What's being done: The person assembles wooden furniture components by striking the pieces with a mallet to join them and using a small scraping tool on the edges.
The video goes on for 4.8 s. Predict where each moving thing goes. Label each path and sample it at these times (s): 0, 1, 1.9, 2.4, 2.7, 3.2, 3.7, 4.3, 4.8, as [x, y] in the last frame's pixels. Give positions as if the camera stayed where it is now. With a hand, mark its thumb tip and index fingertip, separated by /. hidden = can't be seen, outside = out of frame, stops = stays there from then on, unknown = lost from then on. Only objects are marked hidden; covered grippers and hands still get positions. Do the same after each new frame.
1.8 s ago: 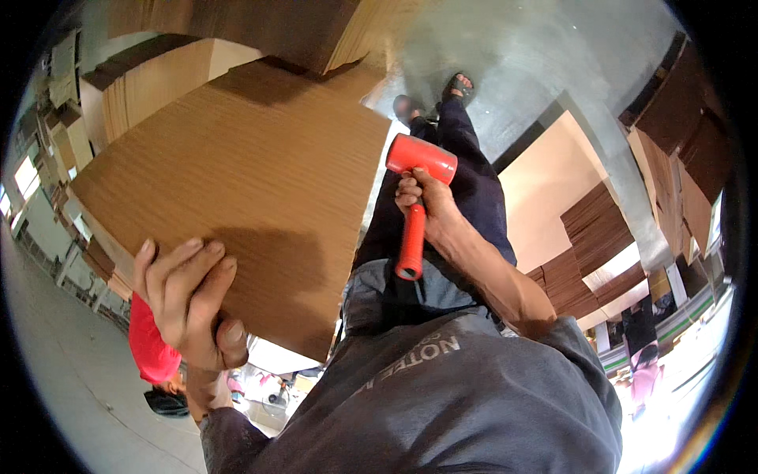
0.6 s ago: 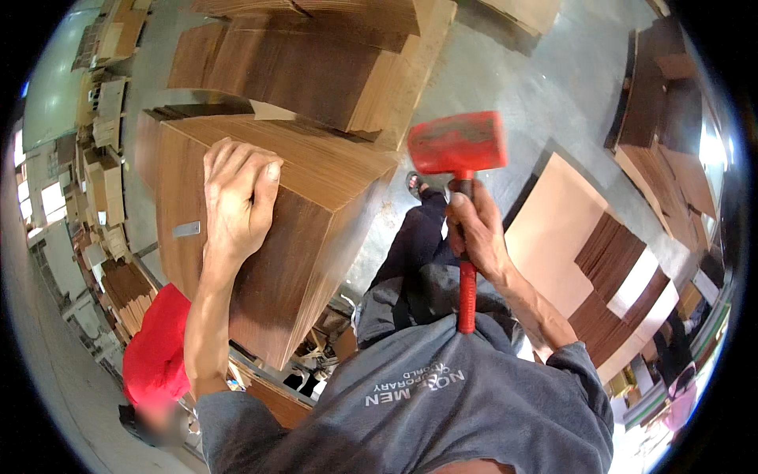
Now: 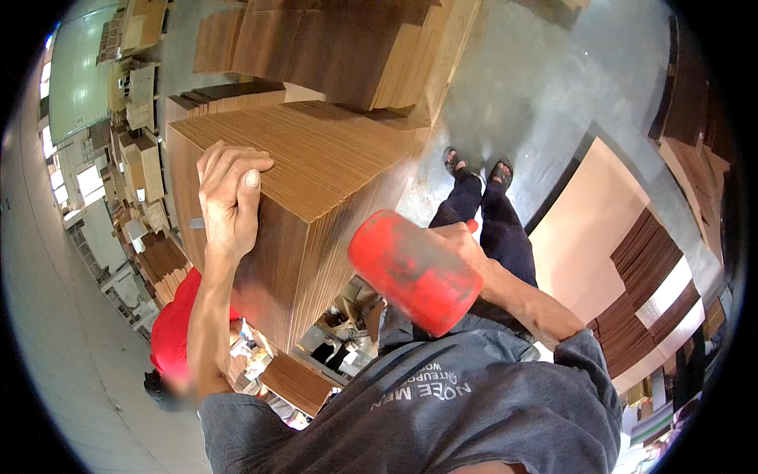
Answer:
red rubber mallet: [417, 270] [404, 274] [377, 283] [412, 261] [405, 257] [473, 190] [410, 159] [440, 222] [420, 267]
right hand: [419, 264]/[411, 246] [407, 271]/[388, 235] [388, 278]/[379, 254] [411, 259]/[402, 238] [408, 256]/[398, 233] [464, 225]/[454, 196] [426, 200]/[412, 178] [455, 248]/[440, 224] [427, 236]/[424, 224]

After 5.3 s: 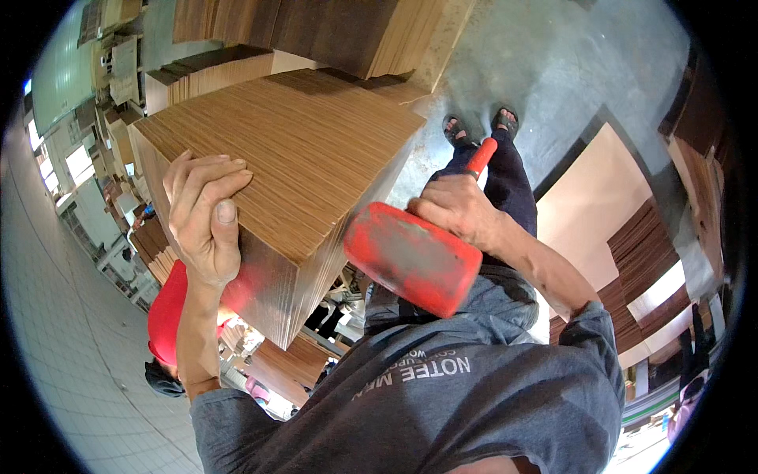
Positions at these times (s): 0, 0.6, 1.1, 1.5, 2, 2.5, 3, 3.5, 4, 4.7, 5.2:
red rubber mallet: [415, 256] [445, 240] [437, 238] [431, 242] [420, 275] [401, 295] [402, 279] [396, 310] [378, 319] [415, 282] [453, 256]
right hand: [419, 228]/[417, 211] [452, 218]/[450, 202] [438, 214]/[435, 196] [431, 216]/[427, 199] [417, 238]/[412, 219] [397, 258]/[390, 237] [399, 251]/[397, 234] [385, 270]/[382, 253] [378, 285]/[371, 264] [406, 248]/[404, 231] [451, 235]/[450, 217]

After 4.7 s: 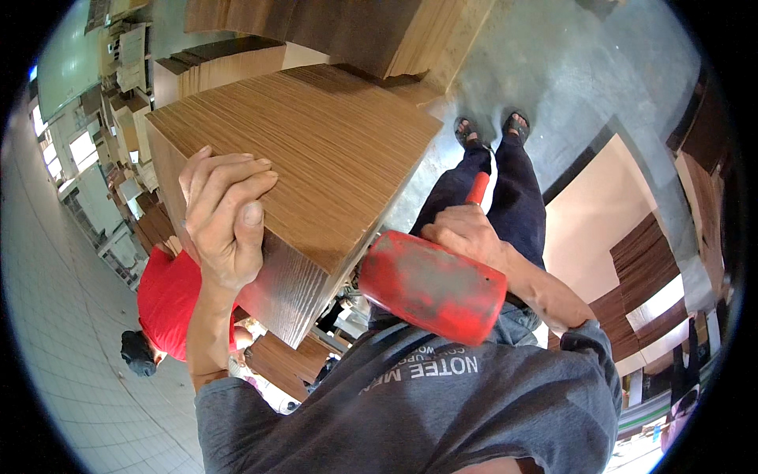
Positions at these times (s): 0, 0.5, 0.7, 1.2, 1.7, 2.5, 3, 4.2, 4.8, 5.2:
red rubber mallet: [432, 284] [469, 265] [489, 240] [519, 155] [472, 156] hidden hidden hidden hidden hidden
left hand: [263, 199]/[268, 181] [265, 206]/[268, 180] [265, 208]/[269, 184] [262, 219]/[269, 191] [265, 227]/[267, 201] [241, 294]/[208, 273] [456, 273]/[454, 266] [538, 274]/[539, 267] [526, 257]/[528, 249] [533, 251]/[535, 243]
right hand: [425, 251]/[424, 234] [467, 239]/[467, 222] [488, 233]/[488, 218] [508, 160]/[510, 164] [467, 155]/[469, 162] unknown

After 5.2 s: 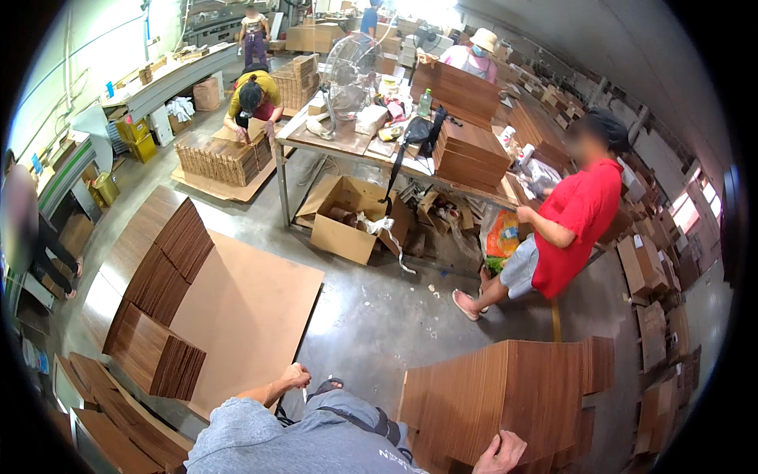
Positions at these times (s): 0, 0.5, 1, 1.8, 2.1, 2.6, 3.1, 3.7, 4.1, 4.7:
small metal scraper blade: hidden [499, 401] [452, 383] [411, 359] [411, 374] [425, 337] [464, 332] [475, 341] [437, 358] [484, 334]
left hand: [309, 376]/[310, 380] [343, 349]/[341, 356] [437, 378]/[440, 381] [400, 353]/[405, 342] [396, 375]/[419, 366] [428, 339]/[426, 338] [463, 337]/[463, 337] [476, 340]/[476, 341] [434, 357]/[437, 359] [481, 343]/[482, 346]
right hand: [498, 437]/[506, 431] [495, 411]/[508, 404] [456, 384]/[474, 377] [408, 376]/[402, 379] [415, 378]/[405, 384] [527, 346]/[530, 343] [519, 334]/[518, 336] [518, 338]/[520, 337] [517, 342]/[519, 341] [515, 347]/[518, 340]

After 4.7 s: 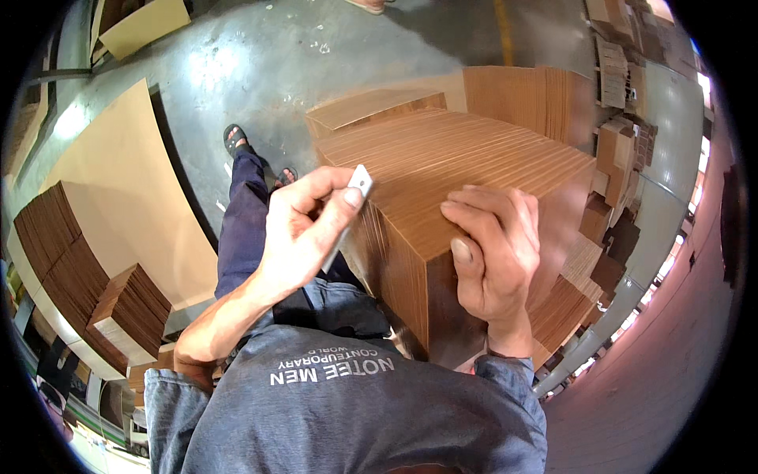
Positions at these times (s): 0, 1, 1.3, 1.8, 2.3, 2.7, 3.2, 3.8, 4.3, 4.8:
small metal scraper blade: [354, 197] [401, 210] [429, 209] [434, 213] [425, 202] [431, 201] [403, 186] [333, 156] [330, 156] [354, 154]
left hand: [358, 196]/[366, 187] [407, 211]/[406, 205] [418, 221]/[414, 213] [427, 233]/[425, 220] [408, 213]/[407, 204] [416, 215]/[416, 202] [390, 201]/[392, 191] [332, 159]/[333, 162] [326, 160]/[327, 157] [351, 161]/[352, 159]
right hand: [448, 235]/[459, 210] [456, 219]/[459, 212] [456, 219]/[459, 211] [459, 215]/[465, 209] [458, 220]/[462, 211] [462, 219]/[466, 210] [465, 232]/[465, 213] [467, 238]/[467, 219] [503, 272]/[498, 246] [517, 308]/[510, 247]

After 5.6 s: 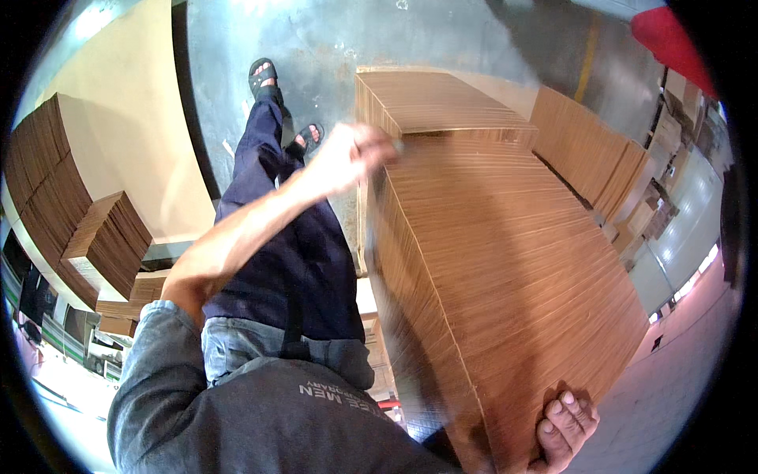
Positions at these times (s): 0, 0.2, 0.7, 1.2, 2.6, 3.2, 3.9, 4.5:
small metal scraper blade: [397, 147] [417, 183] [510, 407] [525, 423] [540, 391] [523, 367] [402, 158] [388, 133]
left hand: [390, 154]/[393, 152] [343, 131]/[342, 129] [494, 417]/[492, 412] [508, 436]/[505, 420] [529, 403]/[505, 385] [510, 372]/[510, 366] [395, 161]/[395, 157] [381, 135]/[382, 135]
right hand: [549, 411]/[553, 404] [514, 453]/[539, 407] [539, 412]/[548, 396] [548, 407]/[547, 400] [547, 416]/[549, 399] [546, 427]/[548, 396] [513, 446]/[541, 415] [542, 410]/[553, 406]

